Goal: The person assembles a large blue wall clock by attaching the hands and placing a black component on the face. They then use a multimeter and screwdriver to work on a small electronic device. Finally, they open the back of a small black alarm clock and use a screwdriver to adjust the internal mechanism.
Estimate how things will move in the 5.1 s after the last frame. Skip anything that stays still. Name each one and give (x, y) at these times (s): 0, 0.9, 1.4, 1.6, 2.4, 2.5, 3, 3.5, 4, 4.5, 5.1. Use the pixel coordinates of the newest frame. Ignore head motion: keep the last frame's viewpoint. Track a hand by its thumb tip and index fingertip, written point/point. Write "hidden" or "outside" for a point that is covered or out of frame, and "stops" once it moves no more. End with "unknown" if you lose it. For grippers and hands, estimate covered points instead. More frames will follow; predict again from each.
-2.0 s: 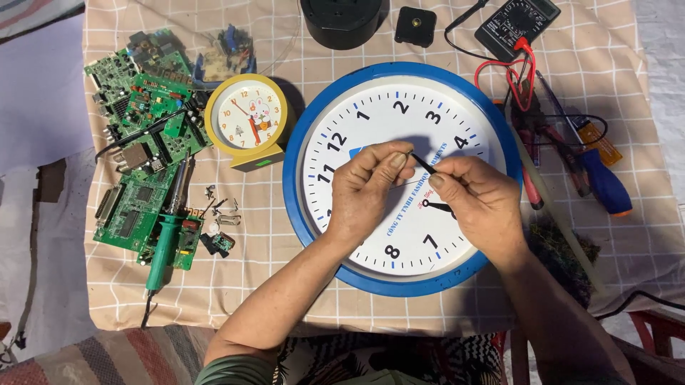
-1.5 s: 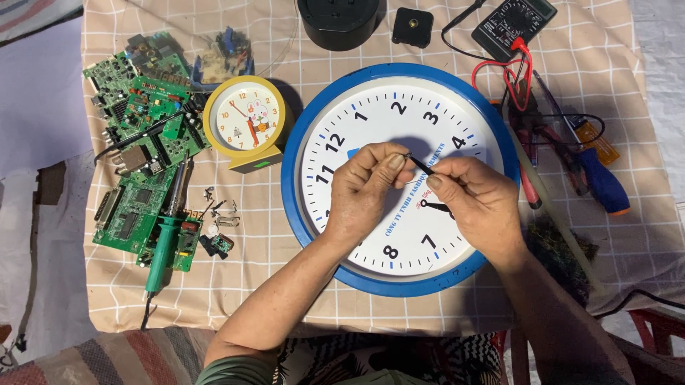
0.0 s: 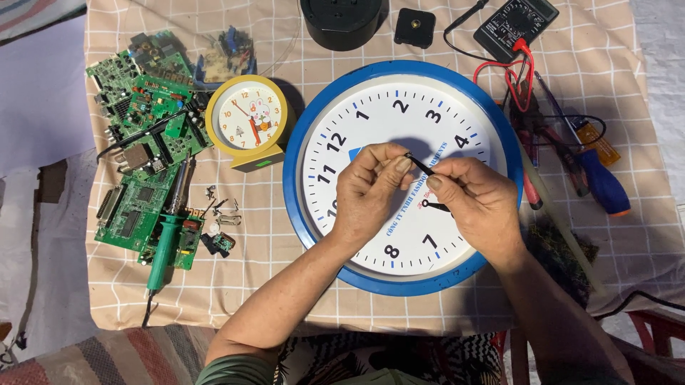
long black minute hand: (426, 169) (424, 169) (424, 169) (424, 169) (440, 201) (437, 199) (435, 193) (446, 217) (436, 188) (428, 177) (419, 167)
left hand: (406, 163)/(406, 153) (402, 159)/(403, 152) (405, 159)/(402, 156) (404, 160)/(401, 155) (426, 182)/(425, 178) (427, 183)/(426, 177) (426, 181)/(427, 176) (411, 166)/(413, 173) (442, 198)/(431, 187) (432, 184)/(426, 181) (417, 169)/(417, 173)
right hand: (431, 177)/(431, 170) (434, 177)/(432, 170) (433, 177)/(431, 170) (434, 179)/(432, 170) (439, 180)/(435, 169) (440, 179)/(435, 168) (436, 176)/(435, 169) (448, 183)/(444, 189) (450, 170)/(448, 171) (456, 161)/(447, 160) (430, 187)/(431, 174)

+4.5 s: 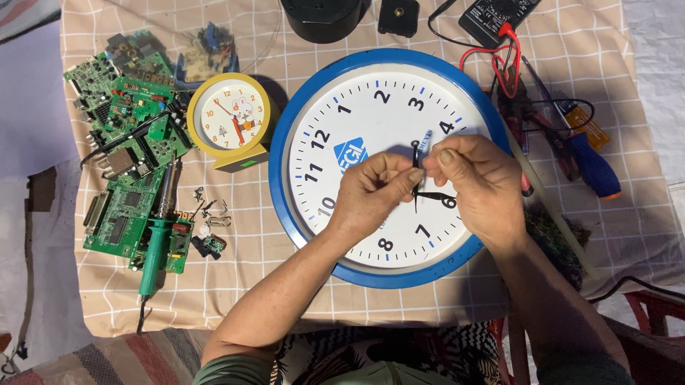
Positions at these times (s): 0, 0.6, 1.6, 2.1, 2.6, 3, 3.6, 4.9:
long black minute hand: (415, 168) (406, 158) (434, 141) (415, 181) stops
left hand: (420, 175)/(414, 171) (404, 160)/(405, 164) (293, 184)/(292, 185) (261, 218)/(265, 230) (271, 218)/(273, 220) (241, 232)/(262, 240) (402, 350)/(412, 353) (305, 286)/(314, 294)
right hand: (443, 150)/(434, 150) (419, 178)/(419, 164) (451, 153)/(448, 141) (442, 184)/(429, 176) (430, 180)/(421, 176) (448, 166)/(439, 161) (404, 380)/(391, 336) (501, 235)/(505, 229)

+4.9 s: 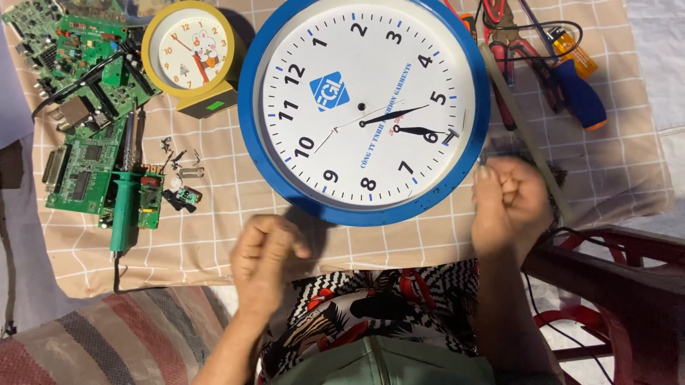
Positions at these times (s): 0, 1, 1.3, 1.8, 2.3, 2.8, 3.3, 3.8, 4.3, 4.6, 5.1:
large blue wall clock: (363, 107) (363, 105) (368, 104) (367, 103) (367, 103) (364, 101) (368, 101) (373, 102) (370, 125) (370, 120) (368, 116)
long black minute hand: (392, 115) (389, 118) (394, 121) (390, 125) (387, 122) (384, 119) (388, 120) (396, 122) (395, 145) (394, 138) (389, 134)
left hand: (280, 227)/(291, 236) (269, 143)/(256, 133) (261, 135)/(260, 123) (275, 109)/(270, 100) (266, 108)/(267, 101) (264, 105)/(266, 95) (262, 105)/(267, 98) (276, 111)/(271, 97) (266, 147)/(267, 130) (273, 142)/(270, 125) (245, 142)/(231, 128)
right hand: (481, 166)/(485, 161) (460, 156)/(492, 133) (462, 166)/(499, 142) (446, 194)/(486, 168) (563, 103)/(551, 104) (528, 37)/(533, 47) (501, 102)/(505, 90) (491, 102)/(507, 82) (507, 107)/(516, 74) (479, 108)/(488, 117) (479, 103)/(488, 99)

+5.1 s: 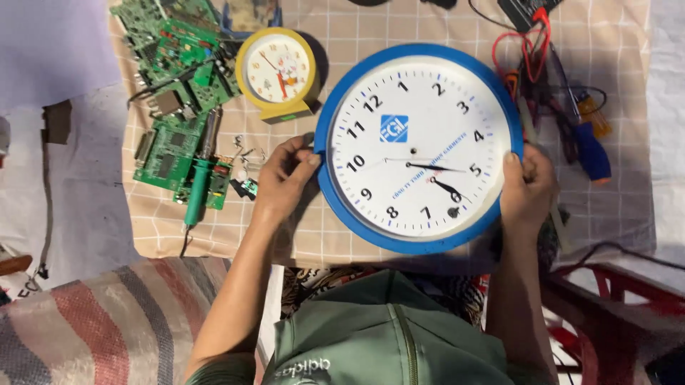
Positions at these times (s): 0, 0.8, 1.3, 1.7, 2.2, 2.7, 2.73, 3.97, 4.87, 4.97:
large blue wall clock: (417, 149) (417, 144) (416, 143) (415, 148) (419, 149) (405, 144) (402, 143) (327, 154) (446, 160) (446, 158)
long black minute hand: (433, 167) (432, 165) (433, 165) (433, 169) (437, 167) (428, 165) (426, 162) (358, 166) (466, 179) (466, 177)
black square clock movement: (441, 3) (441, 3) (441, 3) (441, 3) (441, 3) (441, 3) (441, 3) outside (479, 123) (474, 123)
left hand: (318, 156)/(304, 141) (187, 27)/(188, 52) (184, 8)/(185, 22) (264, 128)/(264, 141) (332, 172)/(334, 178) (333, 177)/(330, 183) (327, 177)/(324, 181) (246, 217)/(246, 195) (372, 182)/(366, 187) (370, 182)/(361, 191)
right hand: (510, 154)/(517, 150) (523, 153)/(519, 148) (521, 154)/(523, 148) (514, 143)/(520, 142) (507, 145)/(514, 142) (519, 136)/(516, 139) (521, 131)/(519, 133) (461, 14)/outside (472, 154)/(495, 113) (468, 151)/(490, 108)

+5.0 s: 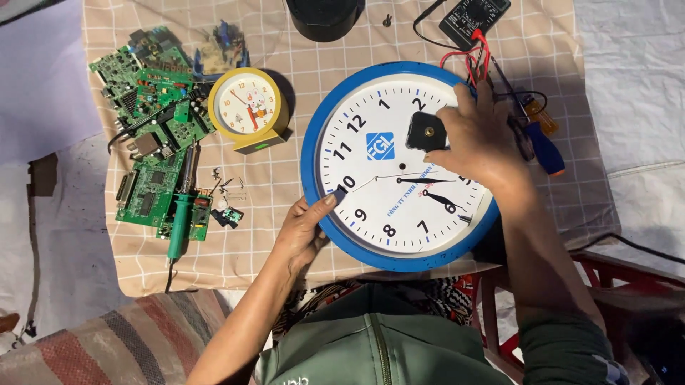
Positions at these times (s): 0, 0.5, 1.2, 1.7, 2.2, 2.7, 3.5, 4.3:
large blue wall clock: (404, 166) (397, 151) (476, 111) (504, 112) (527, 113) (547, 113) (452, 137) (426, 132)
long black minute hand: (424, 181) (418, 167) (499, 120) (521, 130) (539, 138) (553, 145) (465, 159) (440, 154)
black square clock movement: (427, 132) (420, 117) (503, 62) (541, 74) (570, 82) (592, 89) (486, 108) (454, 102)
small dark metal fastener: (387, 20) (387, 20) (387, 20) (387, 20) (387, 20) hidden hidden (414, 99)
left hand: (337, 195)/(330, 205) (325, 191)/(326, 192) (342, 123)/(358, 130) (299, 173)/(303, 182) (375, 62)/(378, 58) (377, 27)/(379, 29) (427, 99)/(433, 106) (142, 71)/(133, 80)
right hand: (428, 158)/(442, 118) (507, 164)/(544, 144) (583, 148)/(563, 118) unknown

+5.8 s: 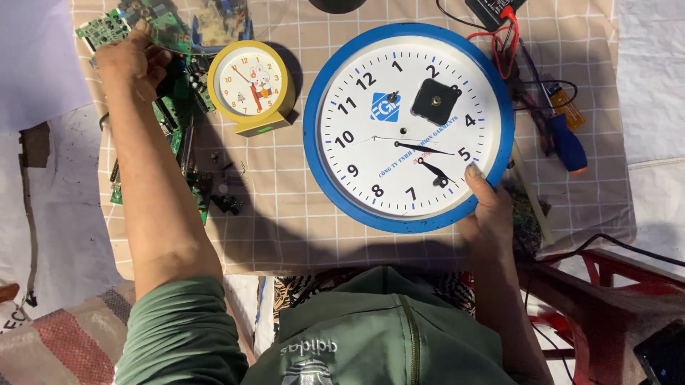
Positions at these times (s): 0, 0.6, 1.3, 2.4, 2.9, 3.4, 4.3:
clear round clock cover: (214, 19) (212, 18) (167, 34) (407, 125) stops
left hand: (147, 21)/(155, 35) (148, 24)/(150, 17) (55, 21)/(62, 15) (325, 142)/(318, 140) (327, 138)/(319, 137) (330, 139)/(316, 132) (330, 148)/(316, 138)
right hand: (466, 170)/(461, 154) (477, 179)/(472, 171) (533, 191)/(532, 185) (499, 161)/(511, 144) (492, 157)/(509, 143) (483, 157)/(506, 145) (479, 166)/(500, 149)

